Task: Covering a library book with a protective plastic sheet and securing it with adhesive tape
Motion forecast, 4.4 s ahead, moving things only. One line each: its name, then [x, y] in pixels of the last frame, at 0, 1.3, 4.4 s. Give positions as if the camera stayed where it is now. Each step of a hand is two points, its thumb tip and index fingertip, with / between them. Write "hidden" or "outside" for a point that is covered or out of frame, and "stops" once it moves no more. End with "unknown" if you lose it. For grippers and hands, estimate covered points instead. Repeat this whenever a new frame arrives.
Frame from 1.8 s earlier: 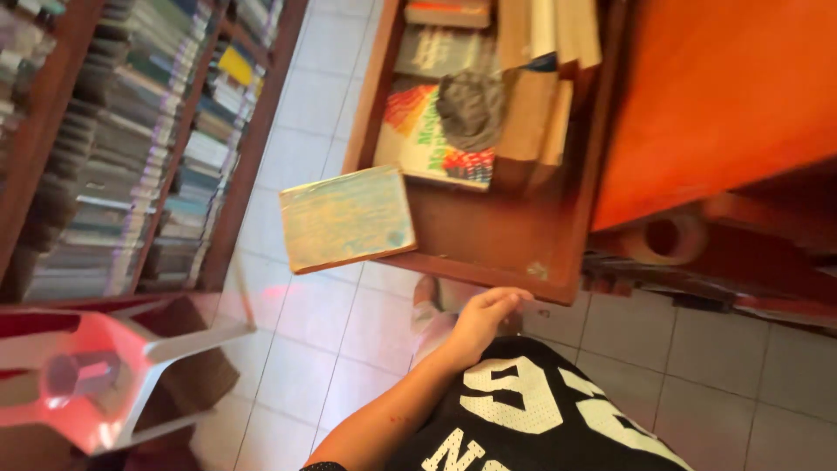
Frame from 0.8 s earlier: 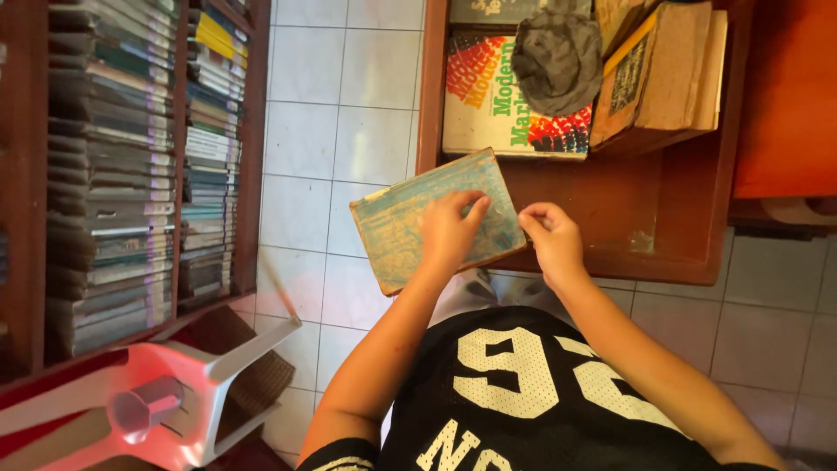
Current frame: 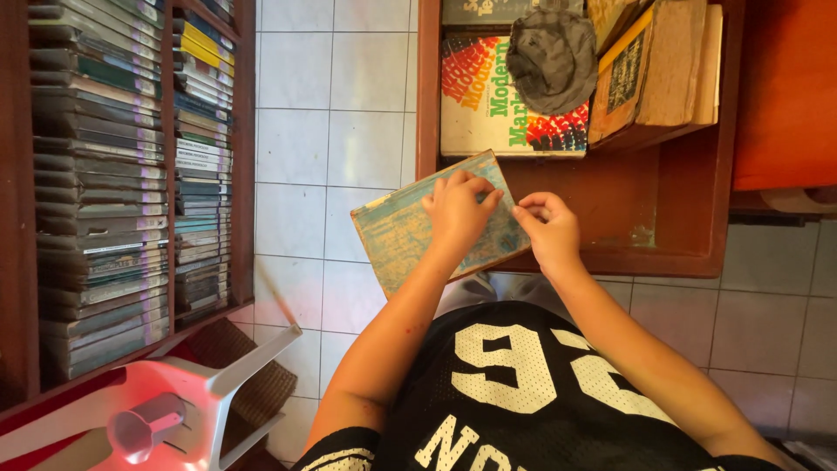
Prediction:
worn blue-green hardcover book: [438, 225] [436, 224] [457, 257]
left hand: [499, 194]/[491, 197] [494, 202]/[482, 202] outside
right hand: [515, 207]/[522, 200] [508, 211]/[518, 210] outside

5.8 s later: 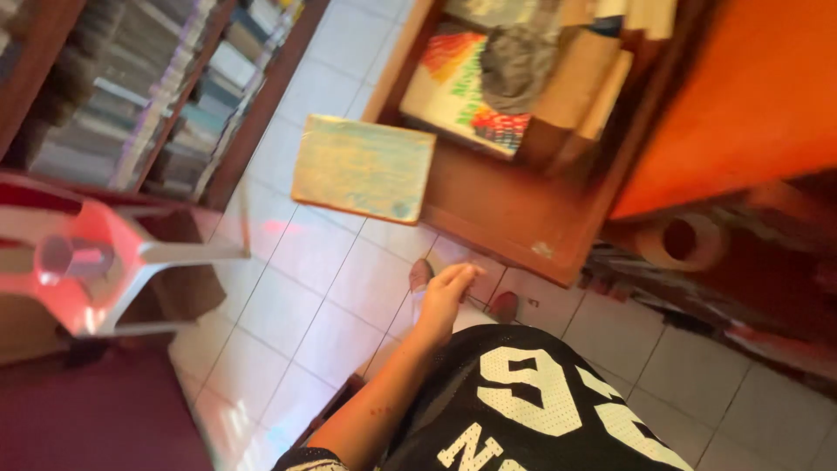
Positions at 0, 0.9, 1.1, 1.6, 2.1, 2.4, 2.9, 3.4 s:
left hand: [474, 272]/[485, 273] [389, 231]/[391, 219] [371, 236]/[362, 220] [380, 215]/[382, 199] [378, 211]/[387, 205] [379, 213]/[388, 208] [380, 211]/[387, 204] [384, 232]/[385, 235]

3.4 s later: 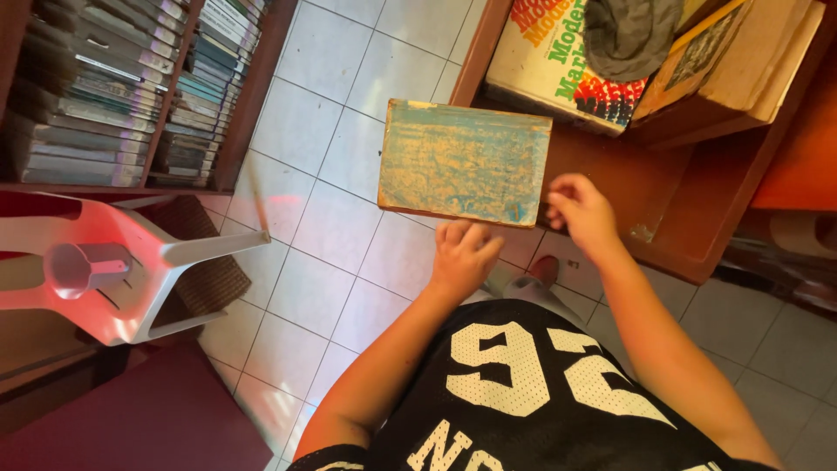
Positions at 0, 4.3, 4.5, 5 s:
worn blue-green hardcover book: [464, 162] [464, 162] [464, 162] [480, 173]
left hand: [500, 243]/[500, 246] [555, 285]/[565, 270] [540, 291]/[554, 275] [462, 250]/[463, 215]

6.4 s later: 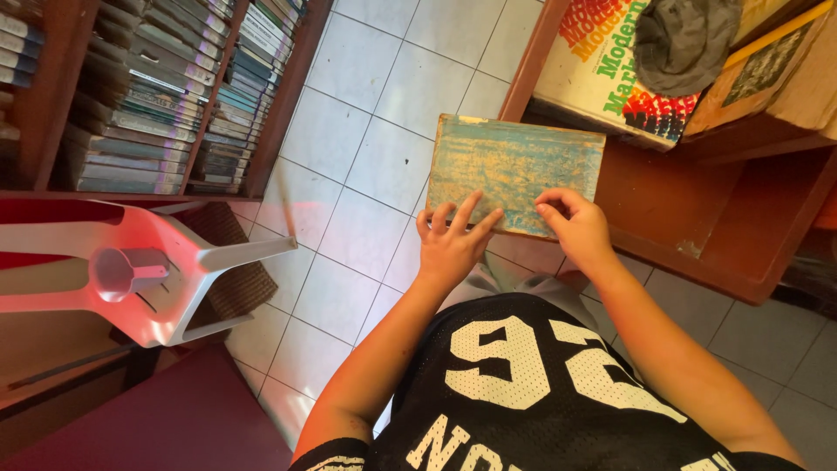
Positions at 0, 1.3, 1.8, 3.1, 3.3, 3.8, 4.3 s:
worn blue-green hardcover book: [515, 178] [512, 177] [514, 176] [514, 177] [513, 177] [514, 175] [534, 174]
left hand: [490, 226]/[499, 212] [485, 218]/[475, 220] [479, 218]/[470, 219] [485, 222]/[464, 198] [492, 218]/[453, 184] [484, 220]/[438, 179] [487, 230]/[455, 173]
right hand: [537, 207]/[537, 200] [509, 215]/[510, 208] [502, 213]/[506, 203] [512, 214]/[520, 199] [514, 214]/[521, 197] [504, 217]/[520, 195] [529, 225]/[538, 200]

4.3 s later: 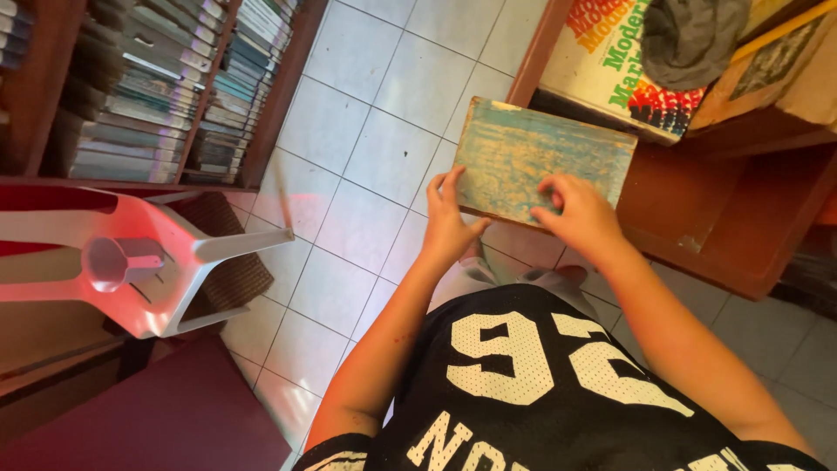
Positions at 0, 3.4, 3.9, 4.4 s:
left hand: [492, 223]/[461, 164] outside outside [644, 312]/[653, 306]
right hand: [535, 218]/[544, 193] outside unknown

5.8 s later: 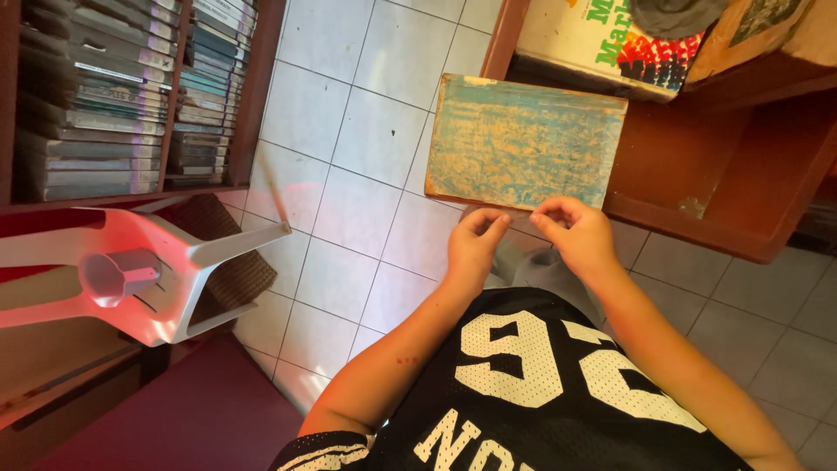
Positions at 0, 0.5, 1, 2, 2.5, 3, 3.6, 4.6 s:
left hand: [511, 217]/[508, 215] [468, 208]/[458, 195] [494, 205]/[486, 205] [491, 204]/[480, 210] [489, 201]/[478, 210] [481, 201]/[464, 211] [441, 188]/[424, 165] [443, 164]/[455, 156]
right hand: [535, 219]/[535, 209] [543, 217]/[544, 219] [518, 207]/[520, 198] [516, 204]/[522, 206] [515, 201]/[522, 203] [528, 206]/[541, 193] [545, 212]/[543, 193] [533, 196]/[531, 190]

